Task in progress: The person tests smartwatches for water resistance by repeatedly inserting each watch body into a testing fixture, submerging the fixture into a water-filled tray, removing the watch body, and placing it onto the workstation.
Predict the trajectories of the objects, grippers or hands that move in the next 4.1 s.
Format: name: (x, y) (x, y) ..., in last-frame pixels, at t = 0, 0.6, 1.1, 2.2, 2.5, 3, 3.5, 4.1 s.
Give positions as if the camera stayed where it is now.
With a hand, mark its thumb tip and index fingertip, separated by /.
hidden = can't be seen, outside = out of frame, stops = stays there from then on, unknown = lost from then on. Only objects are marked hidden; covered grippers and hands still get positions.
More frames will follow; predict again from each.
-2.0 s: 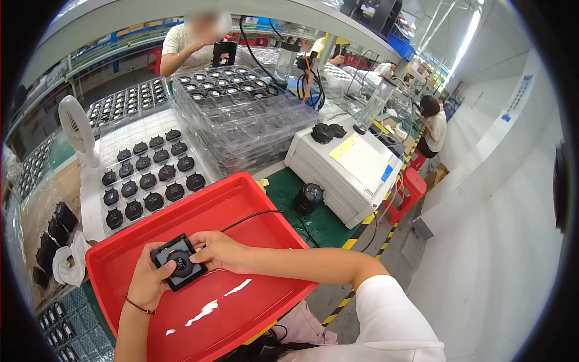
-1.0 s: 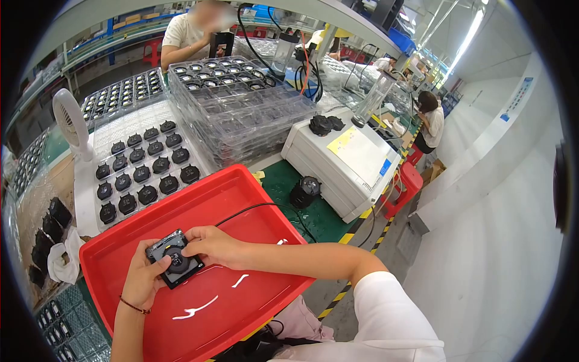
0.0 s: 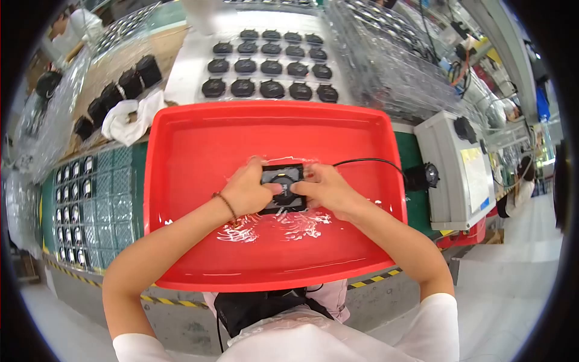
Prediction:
black square test fixture with hose: (283, 188) (283, 191) (289, 177) (300, 148) (303, 143) (296, 148) (295, 150) (292, 151)
black smartwatch body: (283, 189) (284, 193) (289, 181) (164, 84) (93, 70) (68, 121) (79, 122) (81, 121)
left hand: (270, 187)/(261, 169) (274, 188)/(264, 173) (276, 178)/(271, 156) (182, 96)/(164, 65) (102, 80)/(97, 59) (68, 131)/(71, 114) (73, 133)/(80, 115) (84, 135)/(78, 115)
right hand: (295, 188)/(291, 180) (296, 191)/(293, 184) (301, 179)/(298, 167) (321, 143)/(314, 140) (332, 136)/(325, 140) (324, 139)/(316, 140) (321, 141)/(314, 140) (316, 144)/(309, 142)

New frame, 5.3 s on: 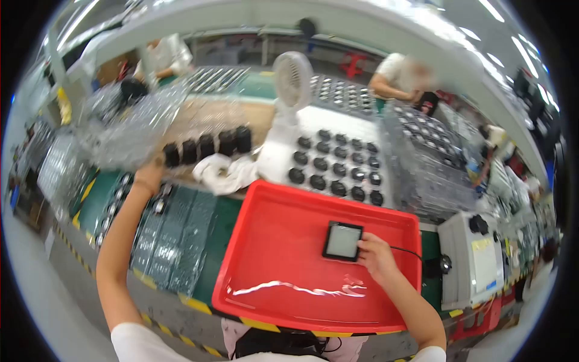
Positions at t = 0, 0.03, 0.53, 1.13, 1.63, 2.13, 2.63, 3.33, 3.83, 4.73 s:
black square test fixture with hose: (343, 242) (342, 241) (345, 244) (338, 248) (356, 248) (346, 247) (346, 244) (345, 242) (339, 250) (338, 252)
black smartwatch body: hidden hidden hidden (262, 206) (337, 235) (345, 242) (342, 243) (342, 246) (336, 252) (334, 252)
left hand: (158, 183)/(159, 165) (158, 186)/(160, 162) (159, 192)/(156, 168) (275, 221)/(274, 203) (348, 226)/(358, 231) (347, 255)/(361, 220) (347, 258)/(362, 222) (349, 241)/(335, 202) (336, 249)/(335, 234) (333, 249)/(335, 235)
right hand: (361, 243)/(355, 236) (361, 243)/(356, 237) (351, 248)/(353, 248) (338, 248)/(336, 244) (359, 247)/(359, 242) (362, 245)/(352, 242) (358, 245)/(352, 238) (358, 247)/(354, 236) (353, 252)/(348, 243) (352, 248)/(345, 248)

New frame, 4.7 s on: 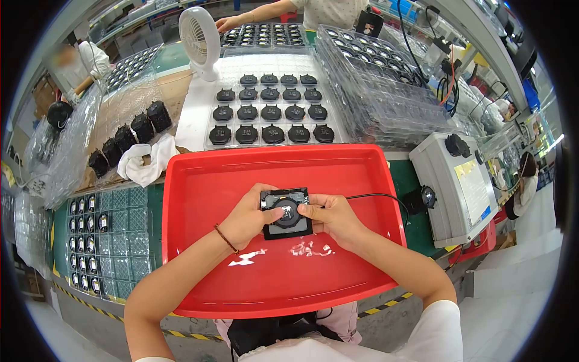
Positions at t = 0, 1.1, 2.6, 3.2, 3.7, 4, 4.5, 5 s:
black square test fixture with hose: (286, 213) (287, 212) (289, 207) (283, 190) (284, 185) (331, 193) (397, 215) (374, 203)
black smartwatch body: (286, 213) (289, 213) (288, 213) (283, 199) (284, 185) (329, 194) (397, 218) (373, 207)
left hand: (280, 211)/(278, 193) (286, 213)/(282, 195) (276, 217)/(275, 195) (273, 206)/(270, 183) (274, 187)/(266, 170) (323, 192)/(310, 170) (399, 216)/(389, 187) (373, 211)/(366, 180)
right hand: (301, 205)/(295, 205) (302, 209)/(297, 203) (299, 219)/(299, 200) (307, 212)/(308, 185) (290, 280)/(269, 282) (309, 286)/(291, 293) (302, 284)/(279, 275) (304, 279)/(278, 271)

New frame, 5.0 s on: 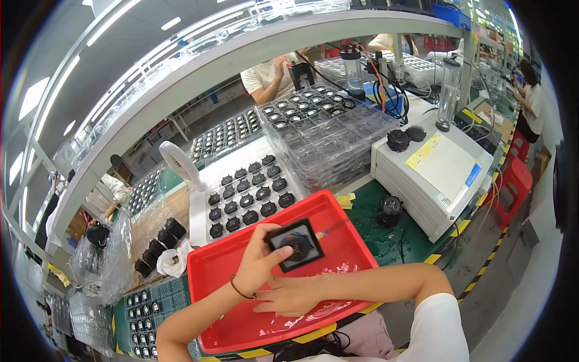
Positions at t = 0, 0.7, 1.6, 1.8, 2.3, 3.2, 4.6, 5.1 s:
black square test fixture with hose: (294, 244) (253, 259) (259, 244) (262, 241) (271, 227) (265, 229) (263, 246) (261, 256)
black smartwatch body: (295, 247) (247, 258) (140, 224) (149, 216) (169, 217) hidden hidden hidden
black smartwatch body: (156, 307) (156, 307) (156, 307) (156, 307) (156, 307) (156, 307) (186, 260) (239, 252)
left hand: (292, 250)/(283, 231) (259, 264)/(250, 247) (146, 229)/(138, 218) (149, 222)/(149, 212) (167, 222)/(173, 215) (139, 270)/(141, 262) (184, 261)/(187, 252) (219, 250)/(238, 242)
right hand: (281, 312)/(255, 308) (260, 258)/(258, 257) (272, 238)/(264, 246) (275, 236)/(267, 243) (282, 225)/(276, 230) (278, 226)/(270, 229) (273, 239)/(268, 236) (268, 247)/(264, 247)

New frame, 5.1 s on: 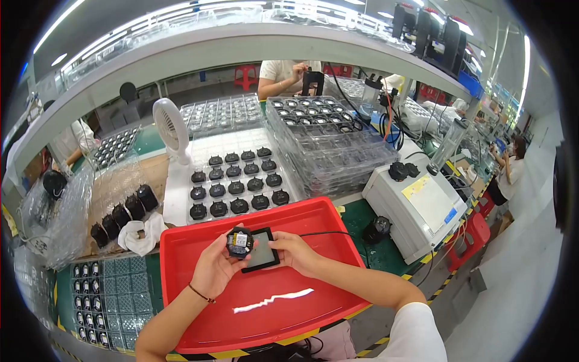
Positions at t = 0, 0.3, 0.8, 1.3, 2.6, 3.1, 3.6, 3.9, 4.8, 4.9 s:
black square test fixture with hose: (259, 250) (254, 256) (255, 257) (257, 259) (258, 274) (260, 280) (258, 275) (252, 255) (253, 255) (261, 255)
black smartwatch body: (240, 242) (257, 260) (253, 258) (255, 259) (258, 276) (259, 281) (258, 278) (251, 260) (216, 246) (175, 222)
left hand: (221, 236)/(242, 231) (259, 275)/(253, 244) (257, 274)/(250, 245) (259, 275)/(254, 248) (254, 277)/(245, 264) (256, 282)/(246, 271) (252, 279)/(244, 266) (247, 266)/(239, 250) (228, 258)/(223, 232) (193, 238)/(185, 212)
right hand: (271, 242)/(263, 241) (269, 244)/(261, 246) (268, 250)/(259, 248) (266, 254)/(258, 251) (265, 274)/(262, 273) (265, 277)/(264, 281) (265, 276)/(261, 274) (264, 264)/(260, 249) (267, 246)/(263, 251) (273, 242)/(267, 250)

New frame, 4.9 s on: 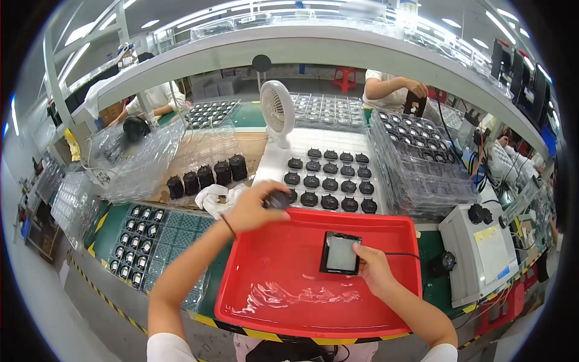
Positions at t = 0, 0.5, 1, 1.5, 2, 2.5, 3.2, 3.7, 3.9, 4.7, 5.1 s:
black square test fixture with hose: (341, 253) (349, 247) (353, 245) (349, 246) (344, 248) (341, 251) (340, 260) (338, 261) (340, 259) (337, 252) (334, 254)
black smartwatch body: (278, 199) (218, 142) (233, 159) hidden hidden hidden hidden hidden hidden hidden hidden
black smartwatch body: (152, 230) (152, 230) (152, 230) hidden hidden hidden (330, 245) (335, 255) (335, 257) (337, 254) (334, 258)
left hand: (286, 218)/(286, 193) (220, 150)/(217, 136) (225, 160)/(240, 159) (211, 145)/(217, 137) (143, 232)/(145, 224) (149, 226)/(143, 222) (333, 244)/(343, 240) (336, 267)/(343, 234) (337, 271)/(345, 238) (335, 268)/(340, 238) (332, 257)/(333, 233)
right hand: (357, 245)/(348, 251) (364, 240)/(354, 246) (365, 239)/(358, 244) (360, 242)/(354, 246) (357, 244)/(354, 245) (354, 249)/(348, 251) (350, 257)/(346, 253) (352, 252)/(345, 253) (350, 254)/(343, 252) (350, 254)/(344, 246) (346, 257)/(342, 247)

